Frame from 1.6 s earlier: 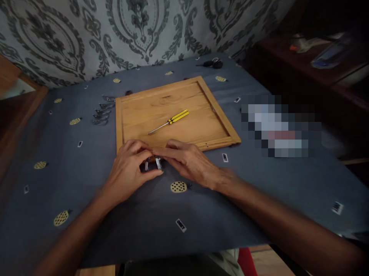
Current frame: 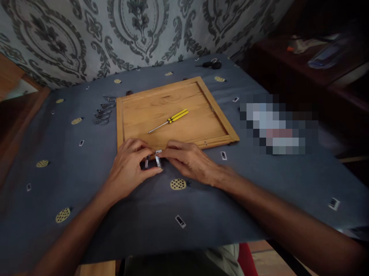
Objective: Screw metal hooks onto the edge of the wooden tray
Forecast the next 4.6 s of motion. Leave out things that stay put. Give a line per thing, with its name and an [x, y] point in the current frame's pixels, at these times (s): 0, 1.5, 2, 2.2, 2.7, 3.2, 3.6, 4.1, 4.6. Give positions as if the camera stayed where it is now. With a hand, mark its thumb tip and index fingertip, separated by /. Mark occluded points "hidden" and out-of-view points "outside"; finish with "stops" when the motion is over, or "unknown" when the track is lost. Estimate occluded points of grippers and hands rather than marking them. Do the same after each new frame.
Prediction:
yellow and black screwdriver: [172, 119] [172, 118] [174, 119] [179, 119] [176, 130] stops
right hand: [166, 157]/[154, 159] [185, 120]/[176, 110] [184, 120]/[183, 120] [189, 109]/[192, 111] [185, 125]/[187, 126] [157, 156]/[151, 154] [157, 157]/[152, 158] [154, 157]/[153, 159] [180, 135]/[174, 130]

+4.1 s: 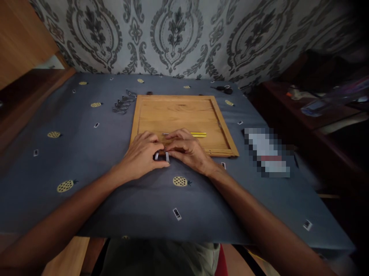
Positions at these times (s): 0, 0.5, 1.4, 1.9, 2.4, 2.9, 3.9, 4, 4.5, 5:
yellow and black screwdriver: [191, 135] [188, 134] [210, 122] [196, 134] [192, 135] [192, 135] [190, 127] [187, 124] [197, 125] [201, 128]
right hand: [166, 152]/[164, 153] [190, 139]/[186, 133] [212, 113]/[210, 114] [190, 132]/[189, 130] [187, 133]/[186, 133] [185, 134]/[187, 136] [166, 132]/[176, 126] [165, 131]/[170, 125] [177, 129]/[176, 121] [176, 134]/[184, 125]

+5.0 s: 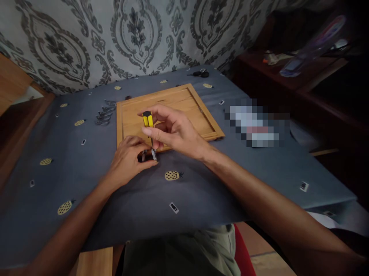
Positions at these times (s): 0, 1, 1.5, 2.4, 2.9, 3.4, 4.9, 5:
yellow and black screwdriver: [149, 125] [151, 129] [152, 127] [155, 130] [159, 121] [157, 123] [152, 124] [152, 124]
right hand: [139, 135]/[148, 124] [140, 139]/[147, 125] [142, 136]/[148, 122] [141, 138]/[156, 126] [143, 125]/[161, 122] [143, 126]/[160, 124] [143, 129]/[151, 129] [144, 129]/[151, 129]

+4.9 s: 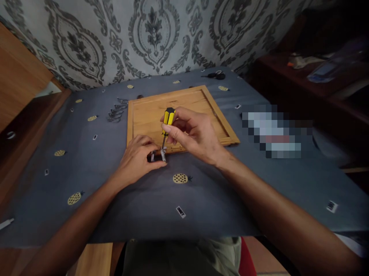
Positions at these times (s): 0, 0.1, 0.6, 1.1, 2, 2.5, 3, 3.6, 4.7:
right hand: [158, 129]/[165, 129] [159, 129]/[165, 129] [156, 132]/[164, 130] [156, 130]/[158, 123] [155, 133]/[167, 124] [154, 131]/[170, 123] [157, 128]/[175, 120] [155, 132]/[172, 123] [158, 135]/[168, 124]

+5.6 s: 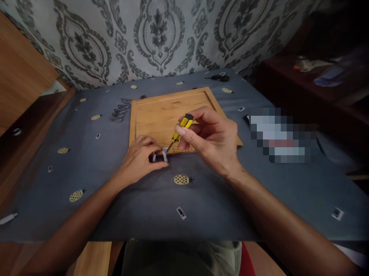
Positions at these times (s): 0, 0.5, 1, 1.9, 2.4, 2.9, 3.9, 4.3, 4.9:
yellow and black screwdriver: [180, 130] [180, 130] [179, 132] [169, 126] [170, 125] [193, 116] [179, 129] [176, 130] [173, 134]
right hand: [172, 130]/[185, 125] [171, 131]/[182, 126] [167, 140]/[181, 128] [161, 127]/[159, 121] [160, 129]/[163, 120] [190, 100]/[192, 104] [176, 121]/[182, 116] [173, 120]/[179, 118] [160, 135]/[180, 129]

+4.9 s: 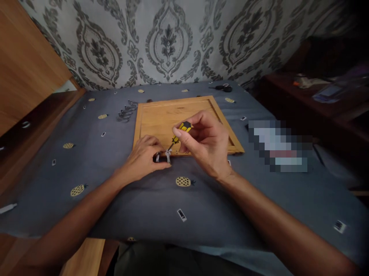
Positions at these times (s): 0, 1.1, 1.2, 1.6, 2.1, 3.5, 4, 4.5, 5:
right hand: [169, 132]/[188, 129] [174, 127]/[178, 124] [173, 127]/[178, 125] [173, 130]/[171, 120] [168, 134]/[178, 129] [175, 128]/[178, 126] [171, 132]/[181, 128] [173, 131]/[173, 125] [171, 133]/[177, 128]

